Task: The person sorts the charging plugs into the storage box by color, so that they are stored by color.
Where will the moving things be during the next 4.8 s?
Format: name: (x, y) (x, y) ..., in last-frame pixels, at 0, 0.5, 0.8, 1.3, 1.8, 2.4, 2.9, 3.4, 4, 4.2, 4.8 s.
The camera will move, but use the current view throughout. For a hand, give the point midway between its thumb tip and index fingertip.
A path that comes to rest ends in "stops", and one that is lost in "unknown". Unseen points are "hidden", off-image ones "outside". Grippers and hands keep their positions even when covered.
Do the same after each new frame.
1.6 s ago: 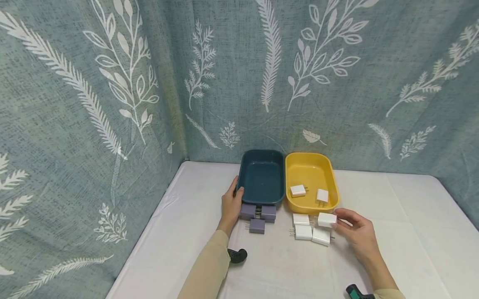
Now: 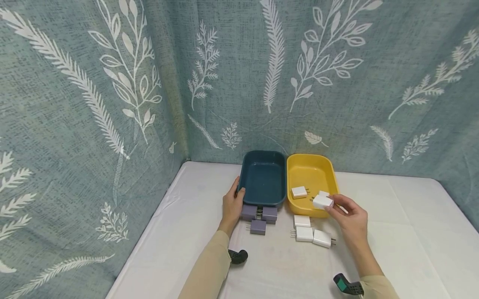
white charging plug: (323, 203) (319, 199) (317, 197) (315, 196) (299, 200) stops
right hand: (316, 199) (313, 197) (311, 195) (308, 194) (309, 195) (311, 200) (313, 205) (311, 212) (307, 219) (306, 220) (306, 225)

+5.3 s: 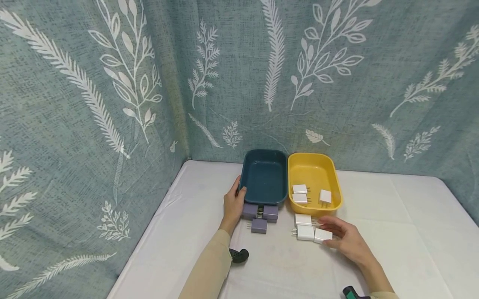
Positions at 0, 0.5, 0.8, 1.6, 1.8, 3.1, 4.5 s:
white charging plug: (323, 237) (323, 237) (323, 237) (326, 230) (325, 230) (325, 226) (324, 202)
right hand: (308, 228) (308, 231) (309, 232) (315, 224) (315, 224) (315, 222) (313, 200)

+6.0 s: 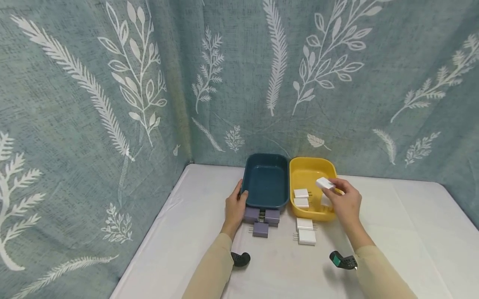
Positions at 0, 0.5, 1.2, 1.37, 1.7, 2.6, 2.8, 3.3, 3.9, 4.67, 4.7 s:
white charging plug: (326, 184) (330, 179) (315, 191) stops
right hand: (315, 182) (319, 178) (323, 177) (324, 179) (322, 181) (316, 188) (316, 190) (312, 193) (309, 200) (304, 211) (304, 212)

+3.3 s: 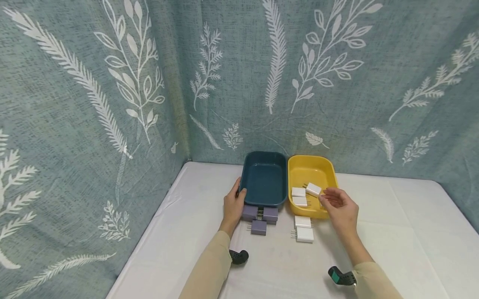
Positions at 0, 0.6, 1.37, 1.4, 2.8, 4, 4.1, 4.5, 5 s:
right hand: (310, 191) (307, 198) (302, 209) (302, 209) (296, 221) (296, 225) (295, 226) (293, 228) (290, 233)

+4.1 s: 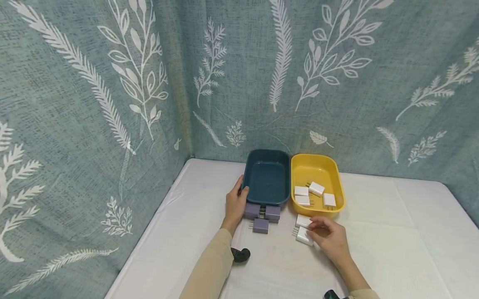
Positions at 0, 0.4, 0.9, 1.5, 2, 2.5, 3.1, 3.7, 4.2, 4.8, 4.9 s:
right hand: (298, 225) (295, 227) (292, 231) (291, 233) (290, 234) (290, 234) (295, 228) (296, 228) (297, 227) (298, 223) (298, 222)

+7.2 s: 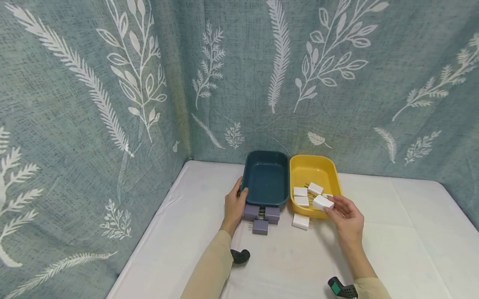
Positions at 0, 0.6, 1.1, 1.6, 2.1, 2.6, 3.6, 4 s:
right hand: (317, 201) (317, 197) (317, 197) (317, 201) (316, 204) (313, 208) (299, 217) (296, 218)

